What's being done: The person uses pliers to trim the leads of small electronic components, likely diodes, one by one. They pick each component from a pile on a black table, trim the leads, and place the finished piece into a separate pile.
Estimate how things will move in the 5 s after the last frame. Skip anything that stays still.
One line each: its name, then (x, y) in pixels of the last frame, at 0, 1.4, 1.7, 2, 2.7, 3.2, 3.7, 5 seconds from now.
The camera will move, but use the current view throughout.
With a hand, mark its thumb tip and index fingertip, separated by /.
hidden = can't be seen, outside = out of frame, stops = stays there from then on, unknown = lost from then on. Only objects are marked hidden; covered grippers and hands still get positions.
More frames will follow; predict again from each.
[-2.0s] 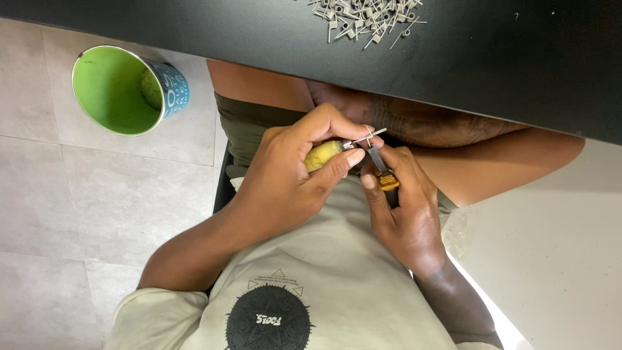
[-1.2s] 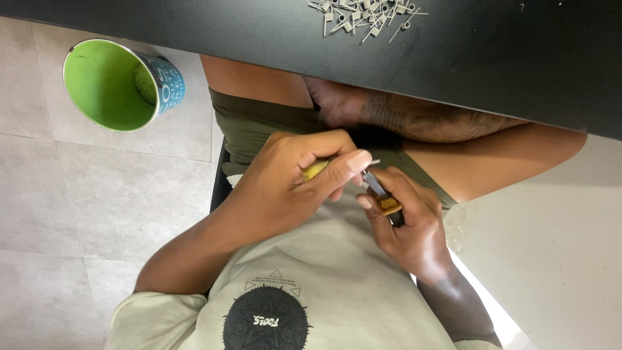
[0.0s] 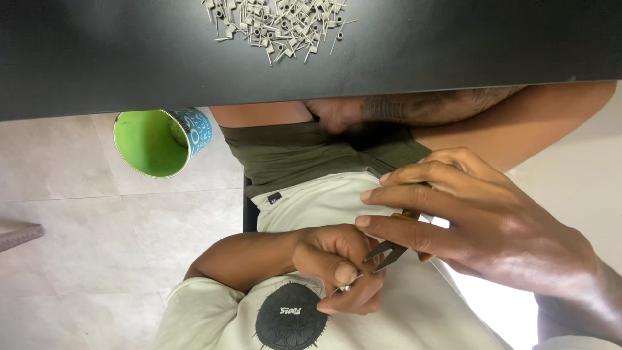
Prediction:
yellow and black pliers: (408, 236) (389, 183) (392, 177) (404, 174) (405, 173) (409, 165) (406, 169) (367, 178)
yellow-handled metal rod tool: (344, 286) (323, 171) (311, 162) (334, 166) (336, 165) (344, 160) (321, 177) (282, 209)
small wire coil with leads: (350, 283) (357, 146) (350, 140) (357, 144) (355, 140) (353, 134) (327, 177) (293, 204)
left hand: (352, 282)/(329, 311) (343, 147)/(351, 163) (335, 136)/(343, 163) (340, 133)/(348, 173) (344, 134)/(355, 168) (341, 147)/(349, 132) (316, 173)/(313, 163) (282, 194)/(287, 197)
right hand: (407, 216)/(368, 222) (366, 181)/(363, 148) (368, 174)/(368, 152) (378, 169)/(376, 149) (387, 161)/(377, 150) (403, 151)/(381, 140) (381, 158)/(368, 148) (362, 157)/(322, 147)

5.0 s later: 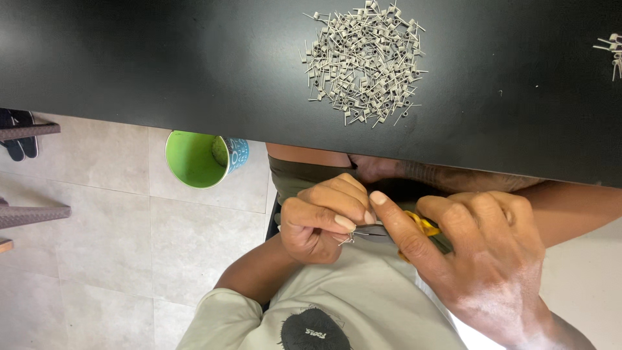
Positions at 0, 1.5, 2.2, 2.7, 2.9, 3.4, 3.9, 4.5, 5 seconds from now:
yellow and black pliers: (416, 228) (410, 244) (402, 252) (397, 261) (400, 262) (456, 269) (387, 239) (385, 237) (389, 240)
yellow-handled metal rod tool: (342, 238) (350, 232) (338, 237) (329, 272) (332, 276) (335, 213) (342, 217) (341, 220) (349, 214)
small wire coil with leads: (350, 236) (353, 235) (342, 237) (333, 269) (336, 271) (361, 199) (363, 205) (366, 207) (371, 206)
left hand: (344, 226)/(348, 230) (343, 236)/(346, 236) (334, 225)/(334, 232) (323, 258)/(330, 261) (328, 261)/(334, 266) (364, 200)/(361, 207) (372, 197)/(361, 206) (369, 200)/(355, 209) (368, 200)/(355, 209)
right hand: (414, 209)/(381, 194) (417, 233)/(387, 208) (399, 248)/(376, 213) (396, 238)/(365, 234) (398, 242)/(367, 239) (427, 260)/(422, 234) (372, 242)/(373, 218) (369, 240)/(371, 217) (372, 239)/(376, 220)

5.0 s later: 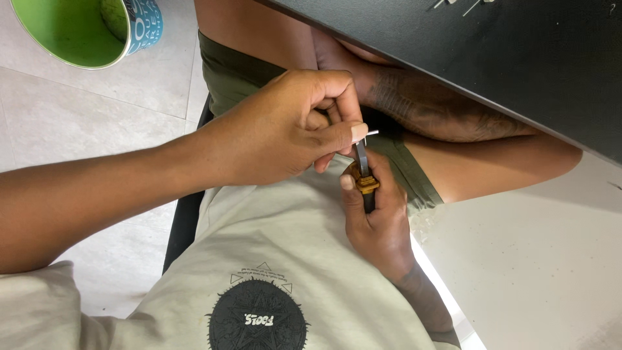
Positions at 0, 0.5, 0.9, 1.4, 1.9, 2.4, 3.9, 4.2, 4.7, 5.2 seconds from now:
yellow and black pliers: (365, 181) (366, 184) (380, 193) (427, 214) (599, 243) outside (576, 217) (474, 182) (402, 175) (400, 178)
yellow-handled metal rod tool: (335, 146) (322, 153) (341, 160) (349, 169) (356, 176) (362, 183) (427, 184) (372, 140) (345, 139) (346, 140)
small wire coil with leads: (363, 137) (356, 143) (362, 154) (513, 119) outside outside hidden hidden hidden hidden
small wire coil with leads: outside outside outside outside outside outside (496, 177) (428, 119) (397, 121) (391, 126)
left hand: (368, 129)/(347, 140) (364, 135)/(342, 142) (373, 143)/(350, 152) (550, 106)/(525, 121) (602, 93)/(571, 104) (391, 203)/(373, 207) (475, 209)/(509, 162) (422, 155)/(435, 119) (387, 139)/(393, 124) (396, 131)/(388, 129)
right hand: (347, 178)/(351, 154) (346, 183)/(348, 154) (364, 191)/(364, 162) (412, 215)/(417, 180) (568, 213)/(576, 195) outside (492, 184)/(536, 179) (447, 180)/(486, 159) (382, 166)/(395, 127) (375, 172)/(371, 149)

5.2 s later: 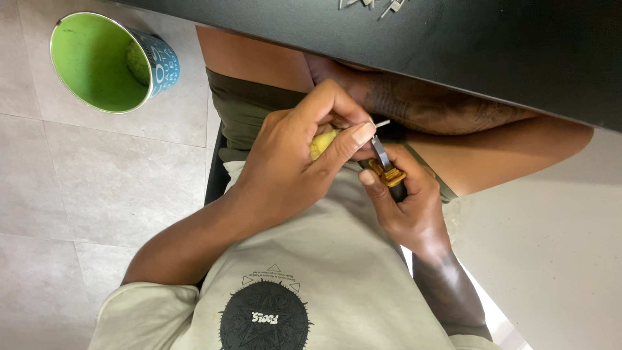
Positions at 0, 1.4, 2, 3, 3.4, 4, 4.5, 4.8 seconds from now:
yellow and black pliers: (391, 174) (418, 232) (409, 193) (407, 185) (416, 184) (413, 183) (426, 183) (436, 175)
yellow-handled metal rod tool: (326, 144) (348, 271) (350, 164) (378, 144) (357, 171) (366, 163) (374, 168) (386, 157)
small wire coil with leads: (373, 128) (358, 267) (384, 144) (378, 143) (384, 150) (379, 142) (386, 137) (383, 157)
left hand: (365, 131)/(362, 130) (365, 262)/(325, 293) (387, 143)/(390, 162) (382, 130)/(370, 166) (391, 130)/(380, 181) (387, 132)/(377, 161) (385, 147)/(389, 134) (383, 157)/(380, 146)
right hand: (365, 171)/(362, 151) (405, 214)/(382, 213) (391, 181)/(391, 158) (389, 174)/(387, 155) (393, 172)/(394, 156) (400, 166)/(395, 154) (422, 163)/(408, 154) (419, 159)/(412, 148)

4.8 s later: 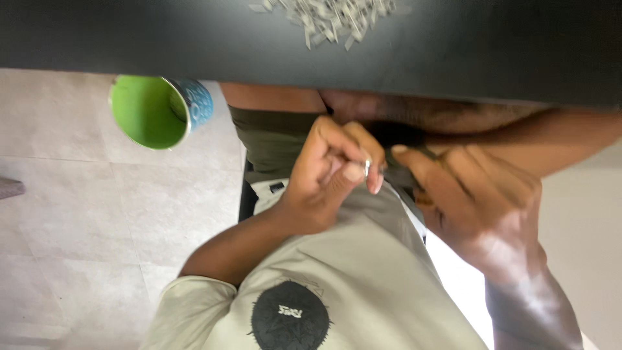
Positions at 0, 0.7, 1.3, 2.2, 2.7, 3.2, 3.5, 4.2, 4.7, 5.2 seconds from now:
yellow and black pliers: (428, 180) (379, 207) (384, 196) (384, 199) (380, 211) (374, 209) (367, 215) (367, 228) (398, 213) (375, 201)
yellow-handled metal rod tool: (364, 169) (299, 197) (303, 213) (308, 213) (303, 208) (305, 208) (291, 211) (293, 253) (279, 185) (314, 178)
small wire coil with leads: (369, 168) (315, 198) (305, 215) (309, 214) (300, 212) (306, 207) (292, 210) (293, 247) (322, 197) (340, 164)
left hand: (358, 170)/(360, 159) (288, 190)/(300, 188) (300, 200)/(308, 207) (299, 197)/(302, 205) (303, 211)/(299, 209) (299, 200)/(298, 205) (282, 199)/(285, 202) (287, 238)/(293, 238) (312, 204)/(317, 203) (348, 153)/(336, 169)
right hand: (409, 166)/(401, 156) (373, 209)/(347, 160) (372, 185)/(342, 158) (367, 198)/(344, 164) (369, 212)/(349, 168) (378, 190)/(341, 169) (374, 193)/(332, 174) (366, 202)/(331, 204) (374, 209)/(358, 194) (358, 206)/(358, 180)

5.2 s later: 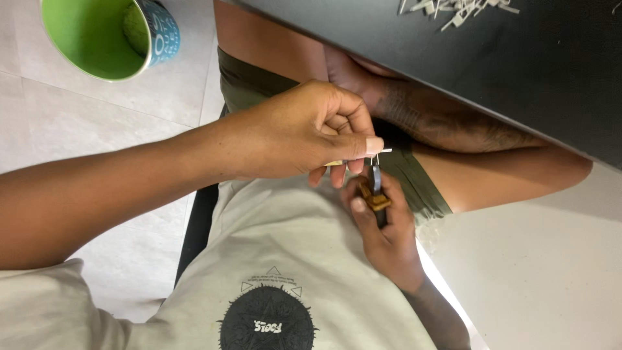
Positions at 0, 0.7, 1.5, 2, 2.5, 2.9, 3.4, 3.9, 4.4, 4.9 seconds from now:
yellow and black pliers: (376, 198) (377, 193) (378, 197) (393, 207) (585, 242) outside outside (617, 66) (621, 214) (546, 204)
yellow-handled metal rod tool: (335, 162) (340, 166) (345, 165) (368, 169) (374, 180) (378, 187) (382, 194) (380, 198) (452, 156) (407, 160)
small wire coil with leads: (375, 155) (374, 154) (373, 157) (384, 168) (539, 125) outside hidden hidden hidden hidden
small wire coil with leads: hidden hidden hidden hidden hidden hidden hidden outside (543, 154) (478, 148)
left hand: (384, 144)/(364, 158) (381, 146)/(360, 156) (379, 150)/(359, 155) (393, 160)/(373, 169) (522, 65)/(494, 66) (604, 133)/(526, 156) (390, 205)/(383, 218) (404, 216)/(399, 221) (506, 173)/(541, 125) (461, 178)/(471, 144)
right hand: (359, 200)/(361, 172) (358, 193)/(358, 172) (360, 195)/(360, 171) (379, 204)/(377, 177) (566, 252)/(570, 206) outside outside outside/(599, 4) (543, 166)/(548, 161) (491, 206)/(555, 181)

